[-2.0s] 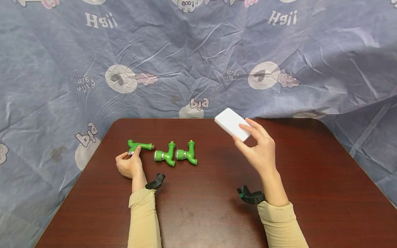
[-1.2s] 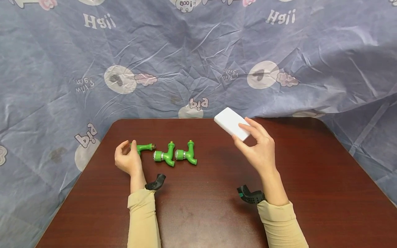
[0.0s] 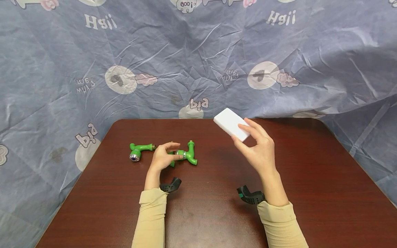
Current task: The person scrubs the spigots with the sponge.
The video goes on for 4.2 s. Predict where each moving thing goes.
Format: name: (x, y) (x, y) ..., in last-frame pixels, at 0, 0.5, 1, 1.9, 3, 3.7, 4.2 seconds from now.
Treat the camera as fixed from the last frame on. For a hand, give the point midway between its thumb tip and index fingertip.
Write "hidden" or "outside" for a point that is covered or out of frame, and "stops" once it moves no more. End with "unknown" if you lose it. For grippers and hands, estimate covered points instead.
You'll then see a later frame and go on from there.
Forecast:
white sponge: (232, 125) (231, 125) (230, 125) (211, 134) (232, 124) (232, 127) (229, 129)
green spigot: (189, 155) (189, 155) (194, 148) (205, 134) (216, 136) (214, 135) (209, 132)
left hand: (185, 151) (186, 154) (191, 148) (206, 138) (210, 139) (208, 138) (206, 138)
right hand: (242, 132) (241, 132) (239, 133) (222, 141) (239, 132) (242, 133) (238, 134)

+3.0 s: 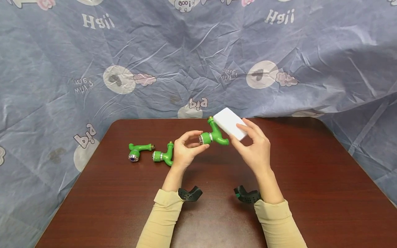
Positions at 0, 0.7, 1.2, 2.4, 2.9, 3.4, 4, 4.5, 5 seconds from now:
white sponge: (231, 124) (231, 127) (228, 128) (227, 124) (232, 120) (228, 127) (225, 129) (225, 129) (215, 134)
green spigot: (215, 136) (213, 135) (208, 132) (210, 139) (212, 140) (205, 135) (206, 134) (207, 136) (205, 139)
right hand: (238, 131) (241, 133) (236, 134) (237, 132) (240, 129) (238, 136) (237, 136) (235, 137) (227, 141)

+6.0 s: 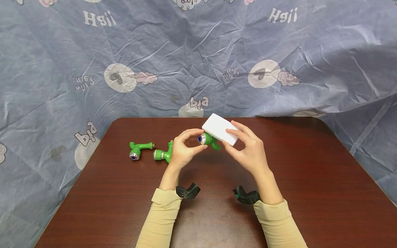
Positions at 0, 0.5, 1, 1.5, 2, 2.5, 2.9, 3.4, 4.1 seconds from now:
white sponge: (220, 130) (224, 129) (228, 126) (225, 129) (223, 132) (228, 129) (224, 133) stops
right hand: (230, 138) (233, 136) (236, 133) (234, 135) (233, 138) (239, 136) (235, 141) (233, 140) (232, 139)

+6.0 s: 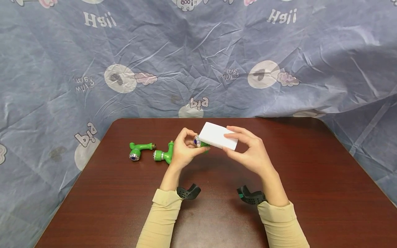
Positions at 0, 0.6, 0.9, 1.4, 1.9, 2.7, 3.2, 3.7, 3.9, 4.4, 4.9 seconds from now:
white sponge: (218, 136) (216, 130) (228, 127) (229, 126) (215, 131) (217, 130) (214, 131) (231, 124) (217, 132) (228, 126) (229, 126)
green spigot: (203, 143) (205, 139) (208, 139) (206, 136) (205, 139) (207, 138) (203, 138) (211, 133) (202, 136) (207, 130) (208, 130)
left hand: (206, 143) (205, 140) (207, 141) (206, 135) (205, 138) (208, 138) (207, 137) (205, 136) (204, 136) stops
right hand: (230, 144) (227, 138) (234, 134) (236, 133) (226, 139) (228, 138) (226, 139) (239, 132) (230, 139) (238, 133) (238, 134)

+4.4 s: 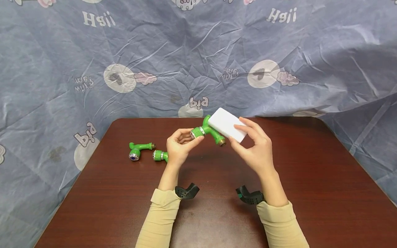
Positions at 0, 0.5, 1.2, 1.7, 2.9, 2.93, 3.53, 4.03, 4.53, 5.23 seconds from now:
white sponge: (228, 125) (229, 126) (217, 131) (220, 131) (231, 124) (231, 124) (231, 124) (232, 124) (232, 124) hidden
green spigot: (207, 130) (208, 130) (207, 139) (201, 141) (202, 140) (202, 140) (191, 138) (189, 142) (190, 145) (192, 147)
left hand: (202, 134) (202, 134) (205, 135) (206, 137) (202, 136) (202, 137) (192, 139) (191, 146) (194, 150) (186, 142)
right hand: (238, 133) (238, 134) (229, 138) (230, 139) (241, 132) stops

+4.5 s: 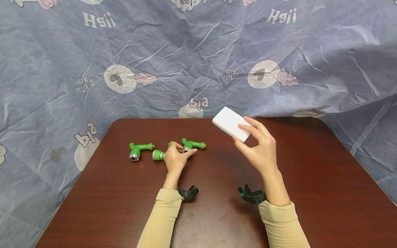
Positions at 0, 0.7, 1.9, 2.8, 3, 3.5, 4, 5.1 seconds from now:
white sponge: (231, 124) hidden (231, 125) (231, 125) (231, 125) (229, 125) (220, 128) (215, 133)
green spigot: (161, 156) (161, 156) (167, 156) (169, 156) (168, 149) (187, 133) (203, 131) (208, 136)
left hand: (194, 150) (186, 142) (161, 149) (164, 153) (163, 148) (179, 135) (200, 135) (205, 138)

